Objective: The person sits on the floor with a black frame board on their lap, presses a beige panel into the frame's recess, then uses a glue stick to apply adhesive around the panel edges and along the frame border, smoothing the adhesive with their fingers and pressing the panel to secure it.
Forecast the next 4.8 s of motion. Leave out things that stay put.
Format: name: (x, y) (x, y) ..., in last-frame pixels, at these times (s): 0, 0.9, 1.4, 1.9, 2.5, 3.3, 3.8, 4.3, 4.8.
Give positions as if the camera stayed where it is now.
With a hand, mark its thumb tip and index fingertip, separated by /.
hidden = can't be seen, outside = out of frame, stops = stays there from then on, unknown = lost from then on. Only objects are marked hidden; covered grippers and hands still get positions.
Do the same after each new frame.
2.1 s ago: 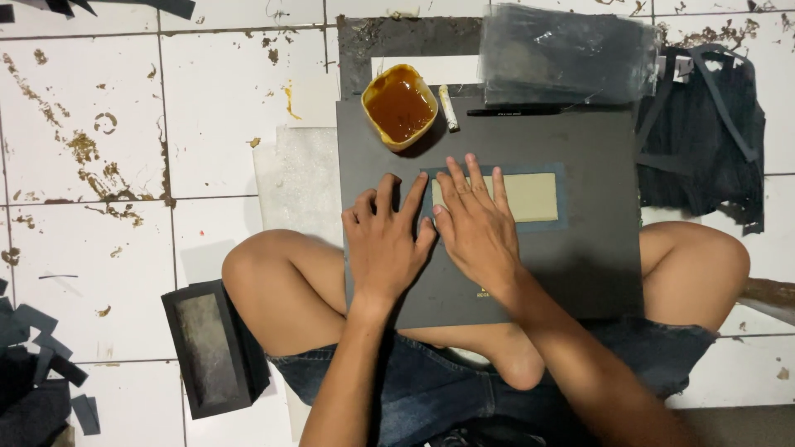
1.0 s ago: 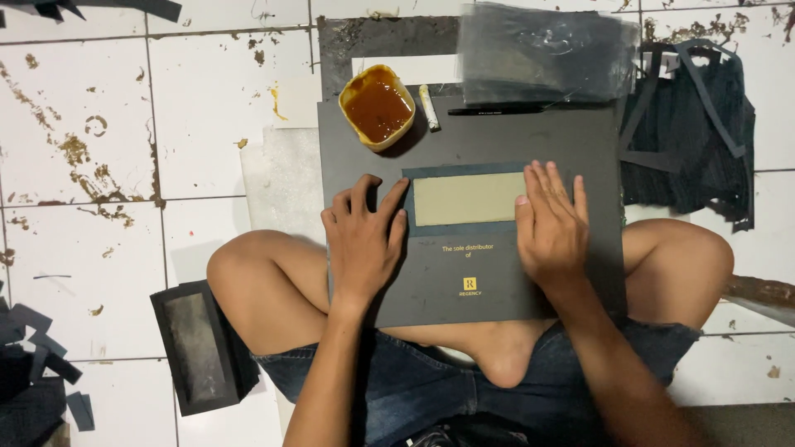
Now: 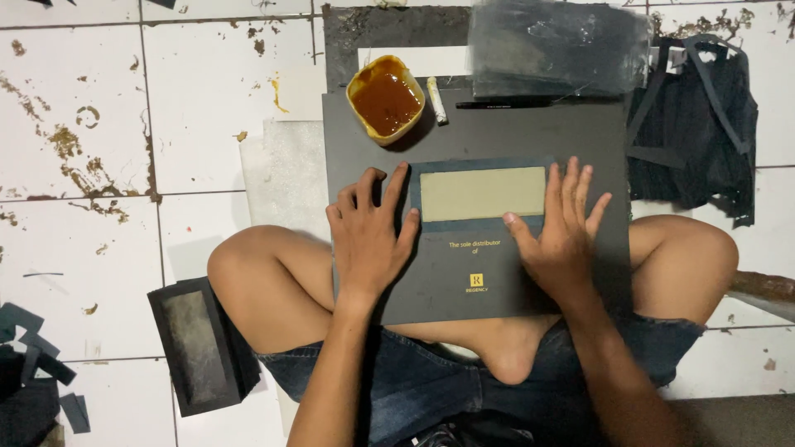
white glue applicator stick: (437, 101) (437, 101) (437, 101) (437, 101) (437, 101) (427, 105) (400, 96) (408, 94) (452, 135)
left hand: (415, 210)/(408, 165) (416, 209)/(422, 172) (414, 207)/(420, 170) (418, 209)/(418, 170) (410, 207)/(401, 173) (399, 205)/(387, 176) (403, 203)/(389, 176) stops
right hand: (505, 215)/(552, 167) (528, 187)/(531, 171) (441, 193)/(435, 172) (558, 183)/(554, 166) (440, 137)/(460, 121) (438, 116)/(429, 100) (408, 103)/(396, 93) (417, 92)/(409, 86) (461, 140)/(451, 131)

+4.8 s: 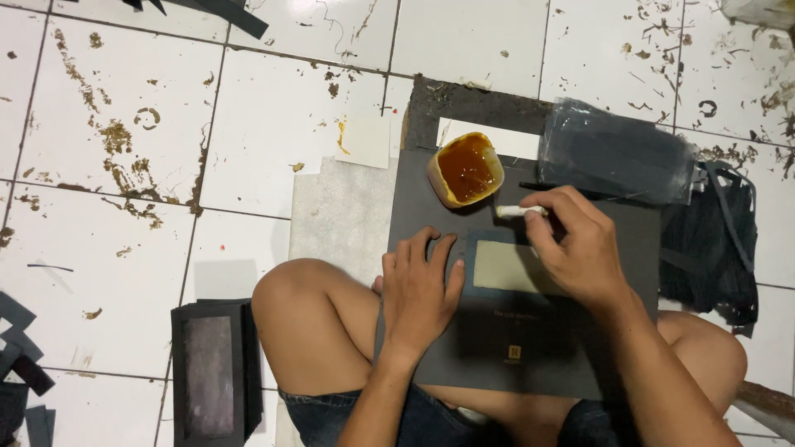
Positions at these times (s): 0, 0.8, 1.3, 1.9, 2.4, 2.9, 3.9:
white glue applicator stick: (522, 211) (548, 255) (526, 253) (492, 249) (594, 263) (553, 257) (515, 245)
left hand: (462, 260)/(455, 238) (463, 261)/(468, 242) (466, 263)/(475, 240) (469, 267)/(469, 236) (471, 268)/(466, 236) (468, 270)/(460, 233) (465, 261)/(459, 230)
right hand: (529, 217)/(521, 207) (555, 264)/(558, 251) (529, 258)/(528, 246) (489, 253)/(492, 243) (594, 266)/(596, 263) (557, 265)/(561, 253) (531, 237)/(519, 235)

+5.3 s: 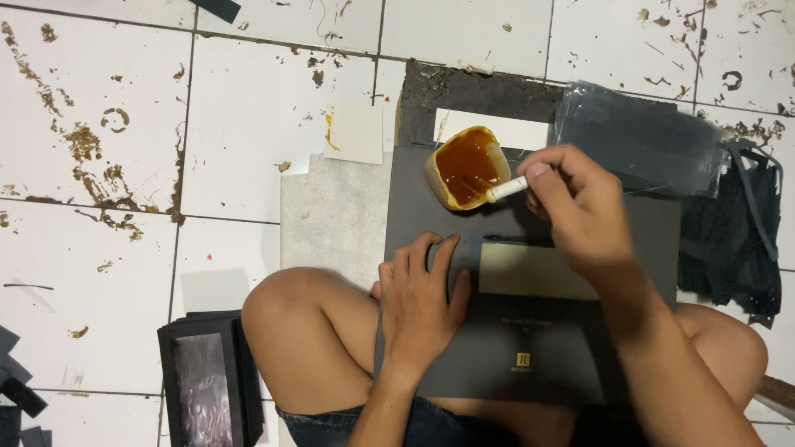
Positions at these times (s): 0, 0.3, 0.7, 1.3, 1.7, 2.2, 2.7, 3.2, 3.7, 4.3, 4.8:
white glue applicator stick: (513, 186) (571, 213) (673, 246) (649, 262) (605, 251) (544, 245) (505, 245) (626, 255) (626, 252) (599, 252) (620, 254)
right hand: (534, 171)/(518, 176) (595, 201)/(575, 199) (717, 231)/(686, 237) (658, 267)/(661, 262) (605, 250)/(607, 250) (542, 246)/(543, 243) (506, 247)/(503, 243) (626, 251)/(627, 254) (626, 250)/(624, 255) (600, 254)/(599, 254) (621, 255)/(621, 255)

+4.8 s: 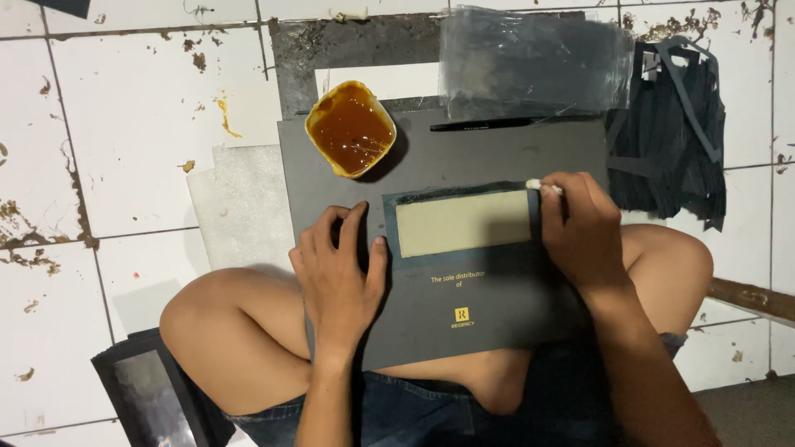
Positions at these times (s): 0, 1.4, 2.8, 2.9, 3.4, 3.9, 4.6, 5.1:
white glue applicator stick: (544, 186) (366, 125) (433, 186) (448, 195) (460, 253) (416, 209) (390, 196) (403, 237)
left hand: (381, 236)/(367, 204) (370, 231)/(356, 197) (370, 228)/(352, 192) (369, 227)/(351, 193) (357, 231)/(337, 191) (354, 224)/(336, 187) stops
right hand: (545, 187)/(545, 187) (362, 127)/(360, 118) (442, 157)/(433, 173) (462, 166)/(450, 178) (477, 247)/(466, 244) (415, 208)/(411, 202) (383, 195)/(387, 195) (401, 236)/(401, 234)

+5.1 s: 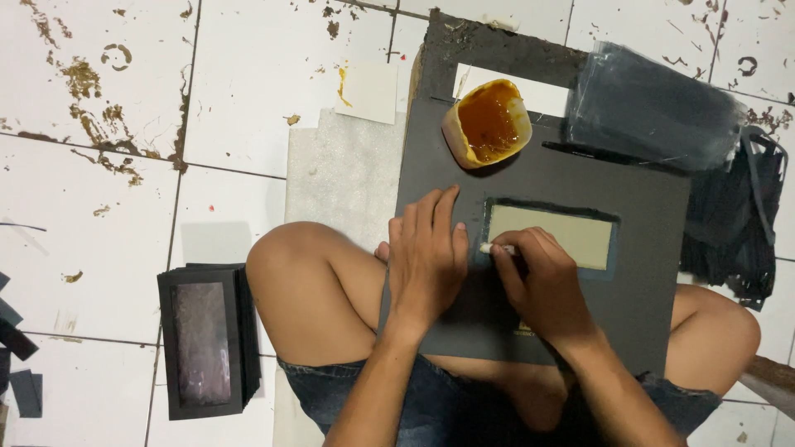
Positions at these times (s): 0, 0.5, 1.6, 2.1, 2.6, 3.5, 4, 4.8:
white glue applicator stick: (498, 248) (514, 263) (512, 200) (497, 240) (523, 265) (549, 134) (512, 124) (579, 282)
left hand: (461, 223)/(456, 186) (463, 223)/(458, 186) (459, 218)/(457, 183) (458, 217)/(458, 183) (461, 222)/(461, 186) (472, 230)/(472, 194) (466, 225)/(464, 193) (469, 231)/(470, 201)
right hand: (496, 247)/(497, 245) (509, 259)/(514, 257) (509, 199)/(512, 199) (491, 237)/(494, 237) (516, 261)/(518, 261) (548, 143)/(550, 125) (519, 117)/(515, 116) (592, 279)/(583, 275)

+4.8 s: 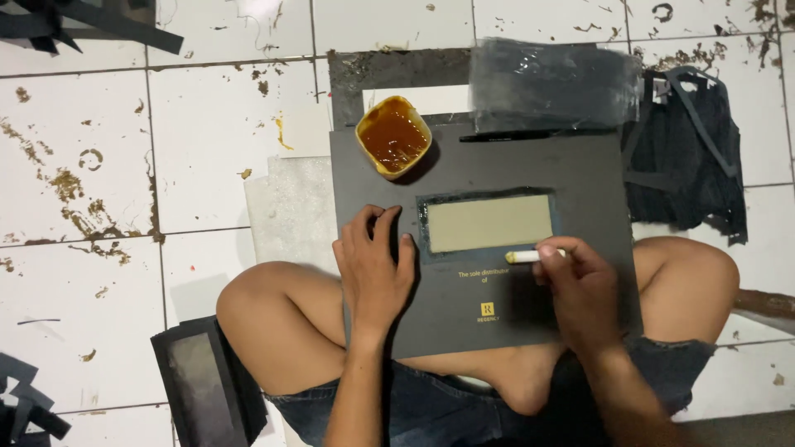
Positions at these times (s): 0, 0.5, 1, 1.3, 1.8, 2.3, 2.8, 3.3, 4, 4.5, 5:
white glue applicator stick: (534, 256) (473, 260) (472, 261) (467, 264) (452, 267) (524, 196) (392, 128) (427, 156) (570, 261) (509, 255) (535, 251)
left hand: (408, 236)/(400, 209) (407, 234)/(400, 209) (406, 233)/(399, 208) (407, 234)/(399, 208) (398, 234)/(397, 206) (393, 230)/(393, 199) (385, 233)/(383, 198) (386, 230)/(382, 197) (397, 232)/(396, 204) stops
right hand: (544, 249)/(538, 248) (468, 258)/(473, 253) (470, 257)/(471, 259) (462, 264)/(465, 259) (447, 261)/(448, 262) (526, 191)/(534, 189) (382, 129)/(384, 123) (423, 152)/(425, 146) (582, 253)/(581, 250) (507, 251)/(506, 251) (528, 246)/(533, 246)

